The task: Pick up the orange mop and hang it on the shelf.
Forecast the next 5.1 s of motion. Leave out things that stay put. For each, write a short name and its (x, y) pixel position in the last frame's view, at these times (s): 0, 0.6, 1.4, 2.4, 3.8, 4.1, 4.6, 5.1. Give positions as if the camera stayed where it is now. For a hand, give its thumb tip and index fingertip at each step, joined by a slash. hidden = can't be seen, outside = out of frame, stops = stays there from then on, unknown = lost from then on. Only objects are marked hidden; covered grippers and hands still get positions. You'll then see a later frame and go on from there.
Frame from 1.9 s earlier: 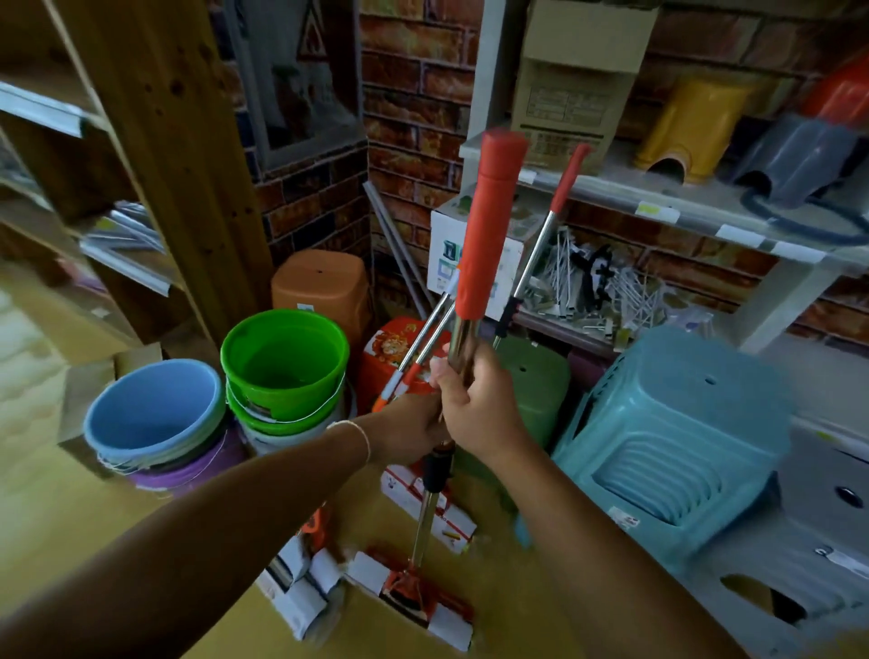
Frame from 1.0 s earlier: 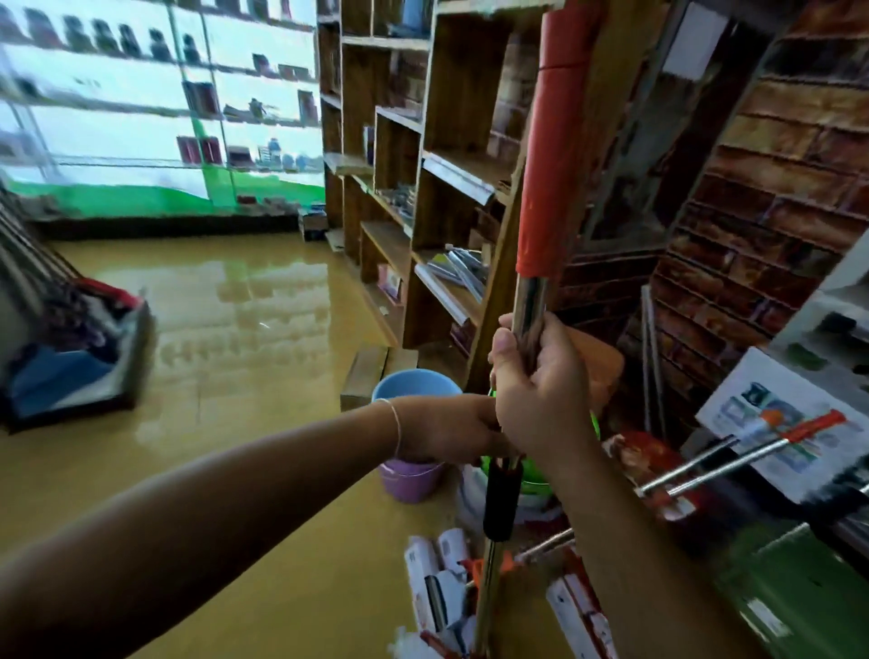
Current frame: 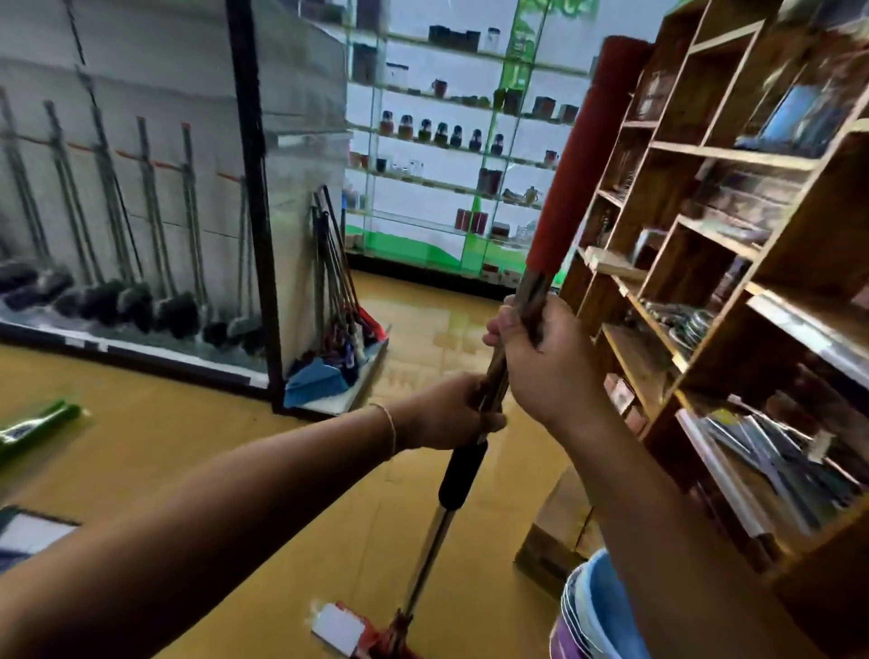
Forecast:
orange-handled sponge mop with black foam grip: (462, 473) (393, 335) (282, 253) (182, 191) outside outside outside outside
left hand: (505, 416)/(499, 412) (411, 299)/(411, 294) (300, 218)/(300, 219) (178, 170)/(175, 175) outside outside outside outside
right hand: (500, 304)/(498, 307) (392, 232)/(394, 238) (278, 177)/(281, 187) (150, 117)/(152, 119) outside outside outside outside

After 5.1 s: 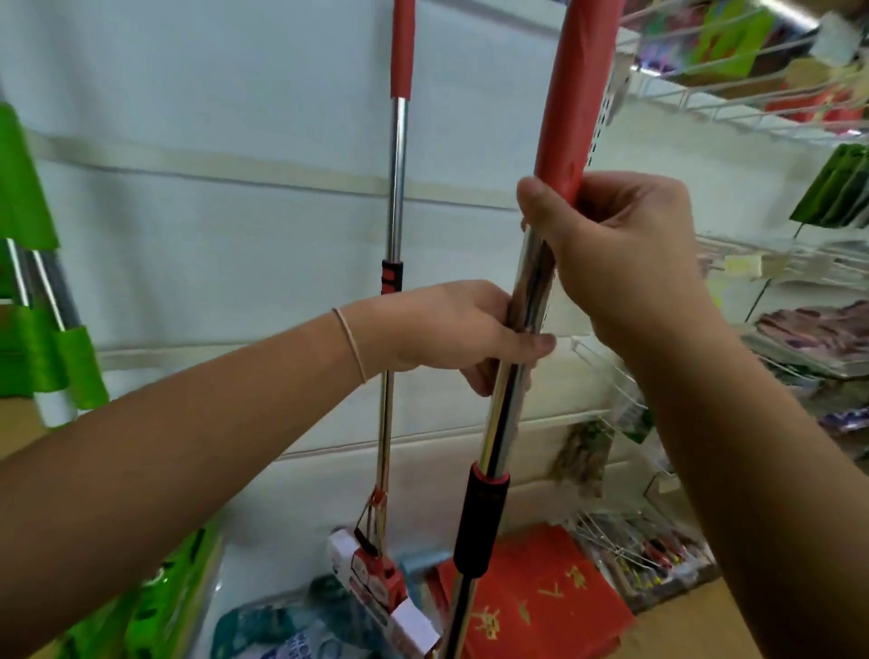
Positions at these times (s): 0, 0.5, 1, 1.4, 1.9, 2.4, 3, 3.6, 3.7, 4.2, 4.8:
orange-handled sponge mop with black foam grip: (479, 522) (472, 405) (460, 323) (435, 302) (418, 302) (412, 299) (391, 283) (395, 286) (395, 287) (392, 316) hidden
left hand: (551, 341)/(532, 361) (522, 259)/(502, 272) (484, 155)/(470, 175) (461, 148)/(450, 168) (442, 153)/(435, 179) (432, 147)/(413, 188) (403, 149)/(390, 184) (408, 160)/(393, 190) (400, 190)/(389, 210) (305, 277)/(291, 270) outside
right hand: (526, 177)/(525, 216) (501, 137)/(508, 169) (457, 41)/(468, 86) (433, 34)/(451, 75) (420, 39)/(429, 77) (400, 73)/(412, 99) (387, 78)/(397, 103) (383, 90)/(399, 111) (388, 96)/(403, 113) (360, 246)/(343, 216) outside

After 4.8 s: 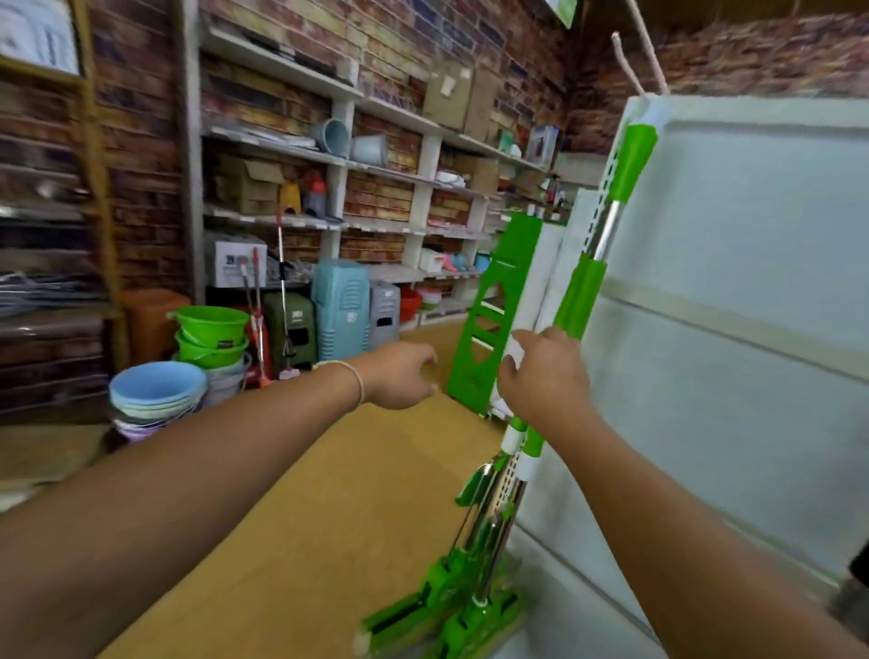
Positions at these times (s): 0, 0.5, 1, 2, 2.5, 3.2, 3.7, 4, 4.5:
left hand: (438, 385)/(434, 358) (208, 328)/(207, 308) (161, 313)/(160, 296) (218, 255)/(217, 247) (217, 227)/(219, 220) (278, 233)/(279, 230) (317, 233)/(319, 229) (337, 234)/(340, 230) (350, 228)/(352, 227)
right hand: (509, 357)/(515, 339) (288, 293)/(303, 288) (236, 278)/(252, 278) (258, 242)/(264, 238) (254, 219)/(263, 221) (311, 229)/(314, 231) (343, 226)/(349, 227) (357, 229)/(364, 228) (371, 224)/(377, 223)

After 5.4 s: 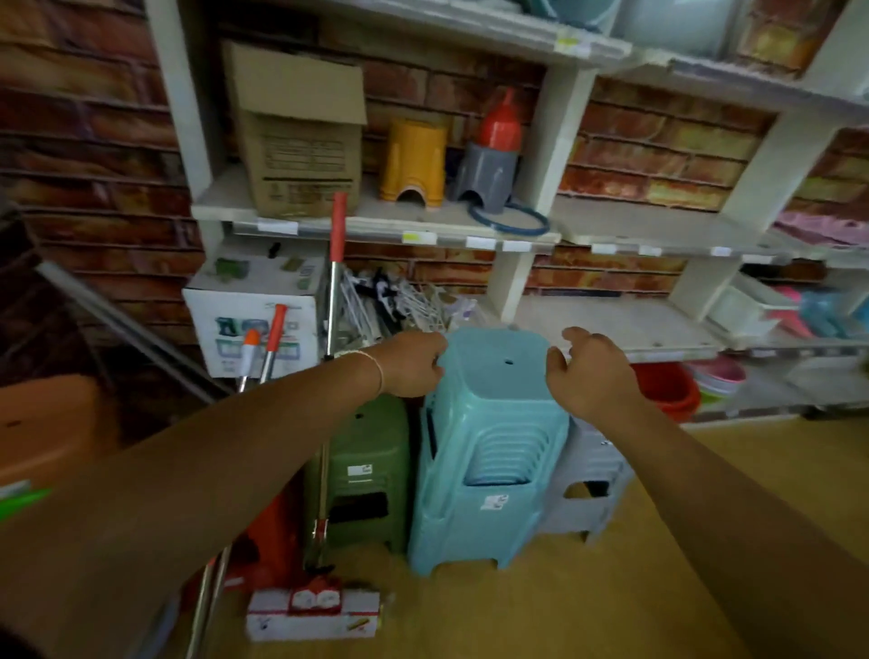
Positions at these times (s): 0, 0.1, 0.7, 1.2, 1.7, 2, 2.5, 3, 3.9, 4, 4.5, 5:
orange-handled sponge mop with red-and-black striped grip: (329, 356) (329, 356) (329, 356) (325, 374) (333, 399) (336, 406) (368, 435) (371, 443) outside outside hidden hidden
left hand: (444, 368)/(444, 353) (413, 361)/(412, 350) (307, 328)/(306, 325) (303, 341)/(304, 340) (344, 335)/(345, 338) (345, 347)/(349, 349) (386, 377)/(383, 383) (380, 382)/(377, 384) outside outside unknown
right hand: (552, 349)/(566, 338) (517, 340)/(530, 328) (357, 308)/(365, 305) (318, 273)/(331, 276) (331, 293)/(339, 301) (334, 302)/(337, 300) (377, 332)/(379, 329) (365, 320)/(367, 319) outside unknown

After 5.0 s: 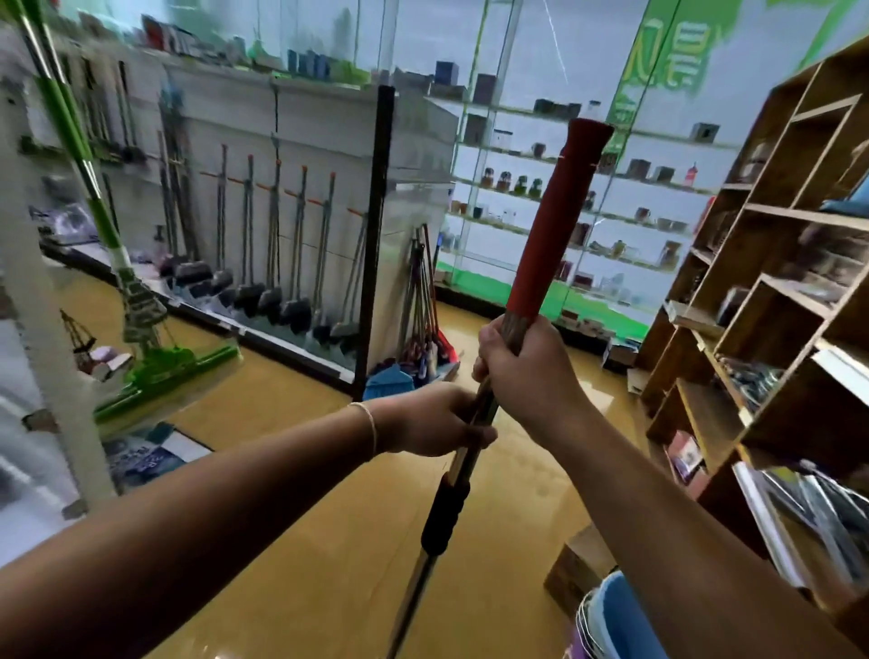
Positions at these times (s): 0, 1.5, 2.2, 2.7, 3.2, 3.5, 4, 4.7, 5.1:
orange-handled sponge mop with red-and-black striped grip: (444, 515) (361, 276) (350, 240) (321, 228) (286, 206) (267, 200) (236, 182) (169, 163) (124, 159)
left hand: (498, 430)/(495, 432) (387, 253)/(386, 257) (359, 230)/(359, 229) (328, 215)/(325, 217) (292, 197)/(288, 198) (269, 188)/(265, 194) (226, 170)/(224, 173) (150, 141)/(148, 146) (94, 132)/(89, 140)
right hand: (482, 326)/(484, 336) (383, 185)/(376, 190) (355, 174)/(351, 181) (319, 166)/(315, 171) (280, 150)/(277, 155) (255, 146)/(252, 149) (214, 126)/(213, 129) (135, 99)/(131, 104) (81, 87)/(77, 92)

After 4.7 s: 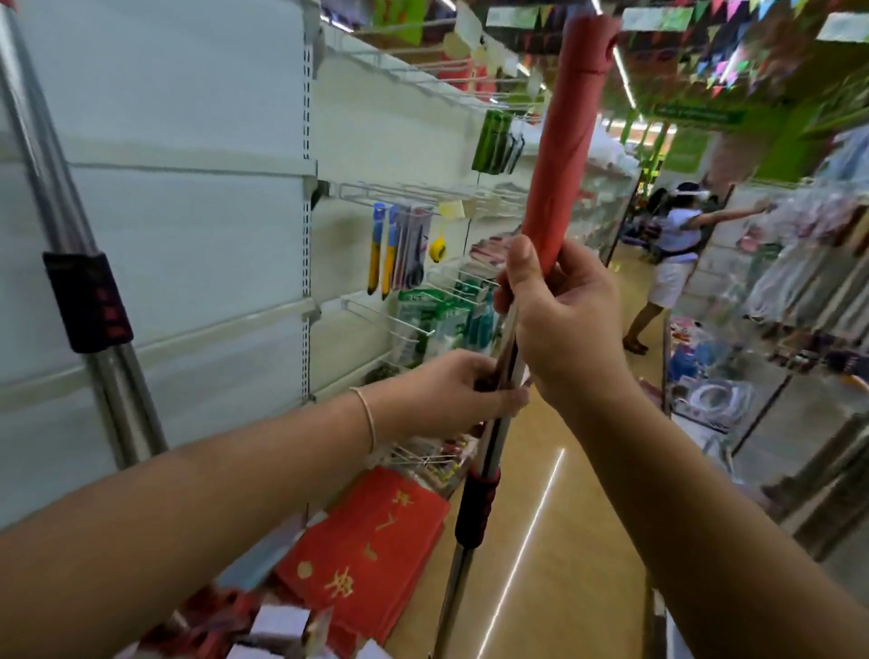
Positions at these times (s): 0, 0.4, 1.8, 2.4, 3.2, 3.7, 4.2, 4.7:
orange-handled sponge mop with red-and-black striped grip: (477, 508) (406, 409) (256, 287) (221, 284) (211, 270) (209, 260) (177, 280) (147, 287)
left hand: (533, 393)/(524, 404) (438, 315)/(430, 330) (213, 162)/(197, 176) (175, 154)/(160, 165) (174, 149)/(163, 163) (185, 158)/(176, 168) (135, 158)/(126, 175) (102, 147)/(99, 168)
right hand: (514, 240)/(505, 259) (410, 194)/(409, 212) outside outside outside outside outside/(59, 15) outside

